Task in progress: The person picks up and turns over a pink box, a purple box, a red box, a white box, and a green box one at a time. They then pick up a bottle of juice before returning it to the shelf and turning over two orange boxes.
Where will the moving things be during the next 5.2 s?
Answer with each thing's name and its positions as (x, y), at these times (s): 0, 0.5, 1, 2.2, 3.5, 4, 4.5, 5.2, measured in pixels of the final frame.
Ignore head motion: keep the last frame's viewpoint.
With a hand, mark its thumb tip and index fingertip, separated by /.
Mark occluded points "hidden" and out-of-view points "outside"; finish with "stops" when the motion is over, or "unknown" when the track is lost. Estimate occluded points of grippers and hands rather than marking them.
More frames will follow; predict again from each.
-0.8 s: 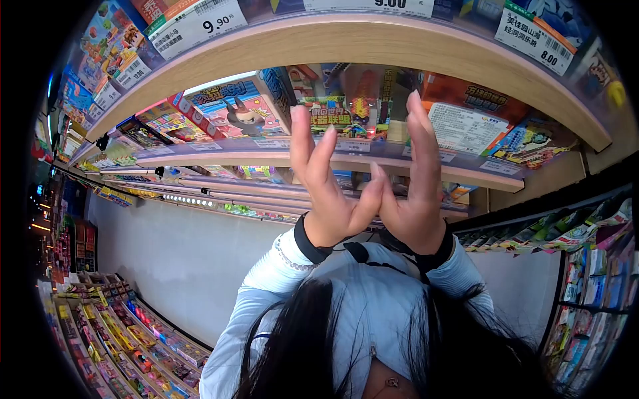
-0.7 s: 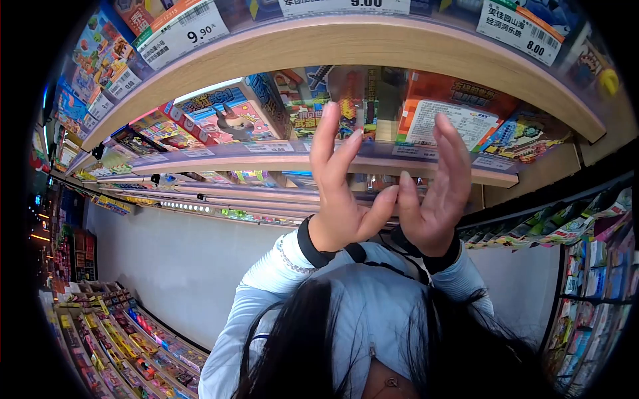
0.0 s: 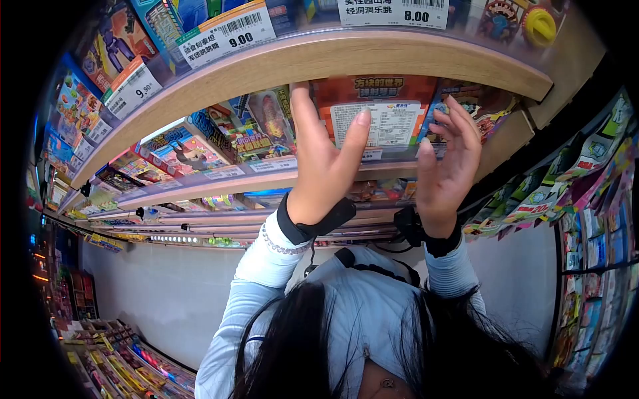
orange checkered toy box: (373, 113) (382, 113) (381, 114) (343, 106) (388, 191) (352, 273) (250, 216) (270, 208)
green toy weapon box with clear window: (257, 125) (257, 125) (257, 125) (221, 130) (225, 131) (209, 131) (223, 131) (247, 127)
left hand: (367, 114)/(313, 67) (371, 108)/(326, 70) (350, 121)/(315, 75) (340, 142)/(303, 85) (358, 245)/(354, 172) (356, 293)/(376, 239) (260, 228)/(224, 149) (268, 208)/(232, 137)
right hand: (424, 141)/(450, 109) (436, 148)/(457, 118) (433, 136)/(452, 108) (244, 171)/(236, 104) (244, 223)/(231, 138) (234, 206)/(216, 123) (249, 166)/(243, 101) (273, 157)/(288, 93)

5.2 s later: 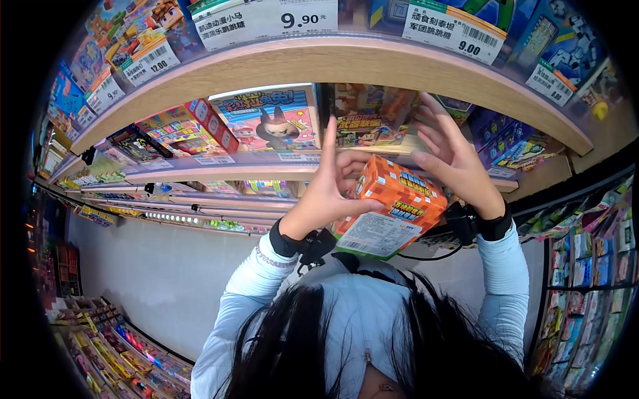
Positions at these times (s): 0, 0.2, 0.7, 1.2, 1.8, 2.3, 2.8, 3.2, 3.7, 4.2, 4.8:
orange checkered toy box: (389, 206) (393, 204) (390, 206) (401, 204) (400, 208) (462, 201) (481, 240) (464, 240) (497, 209) (480, 173) (480, 137)
left hand: (380, 206)/(331, 119) (377, 200)/(322, 117) (380, 205)/(320, 122) (386, 201)/(327, 122) (385, 208)/(324, 128) (436, 241)/(415, 148) (429, 244)/(449, 187) (427, 258)/(443, 217) (443, 226)/(434, 180) (432, 179)/(422, 147) (439, 152)/(427, 135)
right hand: (414, 158)/(420, 96) (411, 163)/(417, 96) (417, 166)/(418, 108) (419, 174)/(412, 121) (424, 178)/(417, 124) (493, 246)/(500, 184) (498, 217)/(489, 193) (484, 231)/(489, 207) (483, 263)/(517, 212) (498, 190)/(512, 163) (497, 173)/(518, 147)

